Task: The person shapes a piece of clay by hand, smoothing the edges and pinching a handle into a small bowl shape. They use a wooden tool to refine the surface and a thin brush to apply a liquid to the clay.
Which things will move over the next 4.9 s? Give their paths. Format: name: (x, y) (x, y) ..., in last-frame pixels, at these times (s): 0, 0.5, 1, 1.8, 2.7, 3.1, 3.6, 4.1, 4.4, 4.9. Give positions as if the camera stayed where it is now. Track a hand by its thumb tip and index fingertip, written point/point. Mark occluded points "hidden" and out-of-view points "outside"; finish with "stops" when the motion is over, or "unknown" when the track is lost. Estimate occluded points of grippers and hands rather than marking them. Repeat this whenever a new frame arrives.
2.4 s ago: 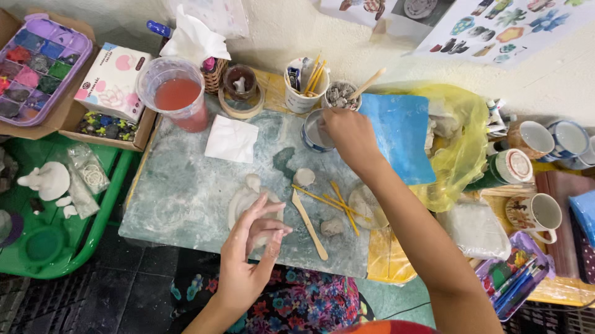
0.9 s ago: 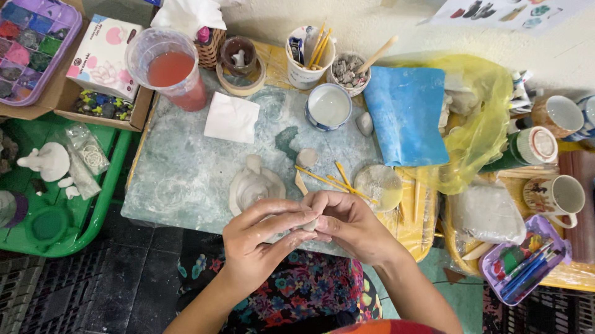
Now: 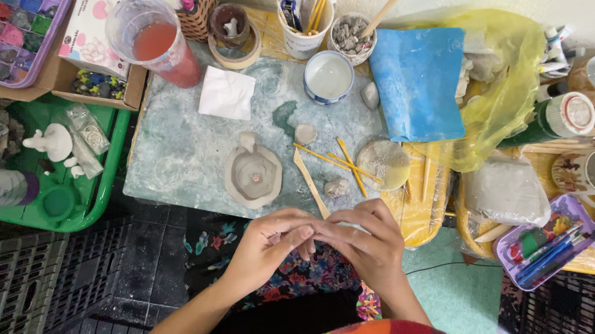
small bit of grey clay: hidden hidden hidden hidden (315, 241) hidden hidden hidden hidden (298, 196)
left hand: (308, 231)/(321, 232) (319, 262)/(329, 262) (313, 263)/(314, 259) (314, 247)/(323, 243) (308, 237)/(329, 247) (313, 254)/(320, 254) (315, 246)/(326, 244) (311, 247)/(315, 241) (304, 247)/(319, 248) (193, 199)/(199, 185)
right hand: (317, 241)/(321, 222) (326, 266)/(331, 247) (328, 262)/(324, 245) (319, 236)/(321, 223) (317, 246)/(323, 226) (316, 256)/(318, 235) (316, 244)/(323, 227) (308, 250)/(315, 228) (311, 252)/(313, 230) (301, 199)/(305, 189)

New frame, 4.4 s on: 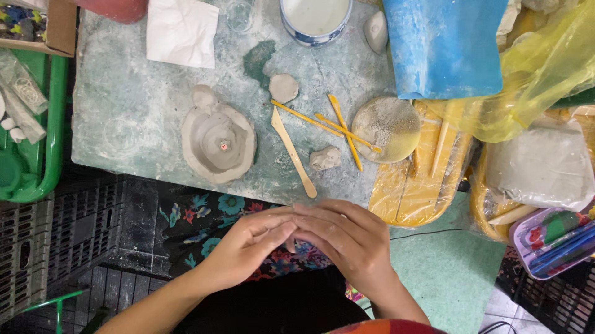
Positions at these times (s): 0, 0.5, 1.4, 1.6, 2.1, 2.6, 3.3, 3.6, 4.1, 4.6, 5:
small bit of grey clay: hidden (286, 167) (262, 141) (259, 139) (259, 144) hidden hidden hidden (260, 148) stops
left hand: (292, 229)/(311, 226) (147, 176)/(153, 157) (144, 131)/(122, 109) (146, 135)/(124, 109) (153, 140)/(131, 111) (161, 137)/(139, 111) (134, 136)/(152, 100) (131, 138)/(150, 102) stops
right hand: (298, 238)/(300, 216) (291, 170)/(295, 158) (265, 147)/(271, 141) (265, 147)/(266, 139) (278, 164)/(264, 142) (278, 176)/(265, 151) (270, 184)/(265, 144) (270, 191)/(266, 151) (263, 201)/(263, 157) (263, 210)/(261, 165) (275, 191)/(272, 150)

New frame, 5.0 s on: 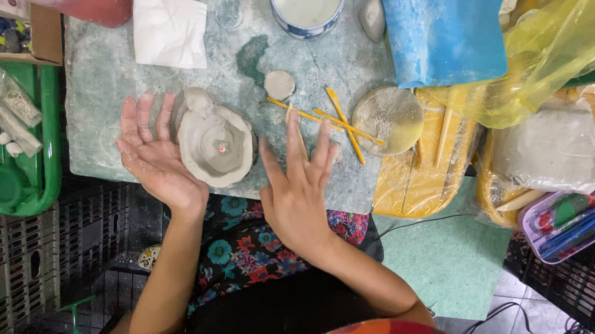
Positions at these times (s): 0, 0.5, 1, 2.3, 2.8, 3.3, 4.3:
left hand: (118, 143)/(134, 103) (119, 142)/(133, 102) (121, 144)/(135, 103) (122, 144)/(128, 103) (123, 143)/(130, 102) (121, 142)/(127, 101) (119, 136)/(126, 93)
right hand: (272, 184)/(266, 143) (268, 184)/(258, 145) (265, 201)/(257, 158) (263, 189)/(257, 149) (270, 168)/(258, 134) (278, 180)/(258, 146) (263, 180)/(261, 134)

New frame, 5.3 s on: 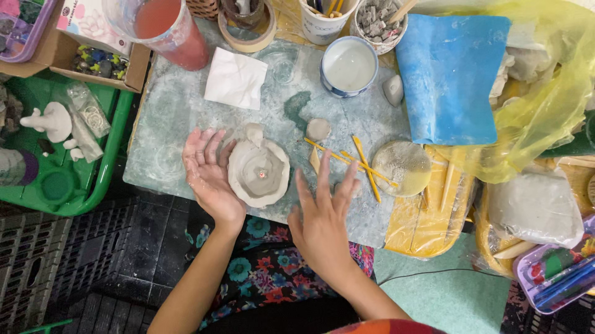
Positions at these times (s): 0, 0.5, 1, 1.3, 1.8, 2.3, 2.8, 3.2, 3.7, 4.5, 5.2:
rough lump of grey clay: (354, 188) (354, 188) (354, 188) (354, 188) (354, 188) (354, 188) (354, 188) (354, 188) (354, 188) (347, 192) (401, 189)
left hand: (188, 162)/(198, 130) (188, 164)/(198, 132) (189, 164)/(201, 133) (188, 164)/(201, 133) (190, 163)/(198, 135) (252, 223)/(229, 155) (252, 219)/(228, 155) (255, 215)/(227, 156) (217, 188)/(205, 133) (201, 141)/(206, 125) (201, 138)/(207, 122)
right hand: (297, 210)/(297, 173) (295, 211)/(294, 175) (295, 200)/(293, 162) (291, 222)/(290, 186) (303, 206)/(317, 203) (297, 202)/(300, 174) (288, 208)/(298, 181) (290, 204)/(297, 184) (331, 209)/(344, 195) (333, 199)/(347, 178) (427, 167)/(405, 179)

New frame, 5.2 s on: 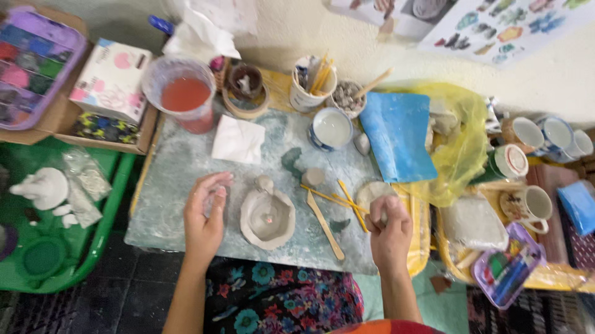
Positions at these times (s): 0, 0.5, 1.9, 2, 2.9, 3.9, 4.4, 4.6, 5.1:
blue and white ceramic bowl: (330, 129) (330, 129) (325, 134) (325, 133) (328, 132) (287, 124) (260, 134) (275, 126) (282, 132)
rough lump of grey clay: (377, 223) hidden (332, 202) stops
left hand: (224, 190)/(228, 177) (218, 186)/(224, 174) (221, 182)/(228, 171) (223, 183)/(228, 171) (224, 182)/(229, 172) (225, 182)/(230, 169) (217, 182)/(226, 162) (217, 182)/(224, 164) (219, 181)/(228, 169)
right hand: (394, 201)/(380, 212) (332, 211)/(329, 203) (323, 161)/(330, 149) (324, 160)/(330, 148) (327, 157)/(335, 147) (295, 153)/(301, 136) (276, 161)/(278, 144) (284, 152)/(290, 138) (288, 157)/(297, 141)

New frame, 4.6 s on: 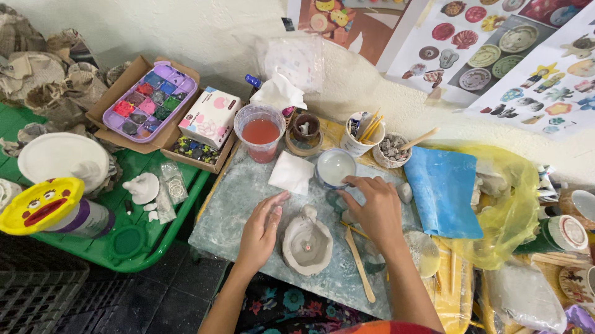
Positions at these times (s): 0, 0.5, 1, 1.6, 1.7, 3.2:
blue and white ceramic bowl: (336, 169) (340, 175) (341, 175) (348, 178) (348, 178) (433, 237)
left hand: (280, 207)/(287, 194) (281, 207)/(289, 199) (290, 218)/(299, 203) (288, 206)/(307, 201) (288, 207)/(306, 201) (296, 210)/(298, 199)
right hand: (340, 192)/(347, 181) (343, 197)/(352, 185) (338, 198)/(349, 183) (352, 200)/(357, 189) (351, 202)/(357, 190) (426, 262)/(443, 257)

